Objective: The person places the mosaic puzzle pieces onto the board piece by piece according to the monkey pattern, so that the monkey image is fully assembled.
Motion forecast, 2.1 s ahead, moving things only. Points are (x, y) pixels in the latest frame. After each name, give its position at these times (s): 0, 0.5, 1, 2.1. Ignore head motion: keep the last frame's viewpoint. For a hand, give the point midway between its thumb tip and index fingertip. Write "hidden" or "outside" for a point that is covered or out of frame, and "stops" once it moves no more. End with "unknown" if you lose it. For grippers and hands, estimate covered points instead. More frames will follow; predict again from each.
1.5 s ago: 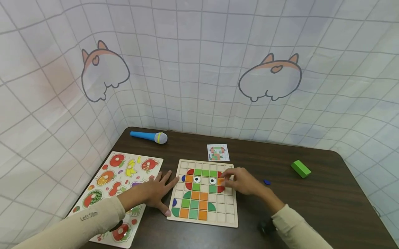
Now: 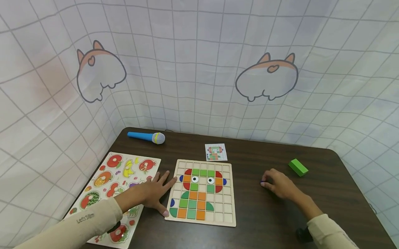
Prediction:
small blue semicircle puzzle piece: (263, 183) (237, 181) (192, 187) hidden
right hand: (258, 181) (233, 181) (192, 184) unknown

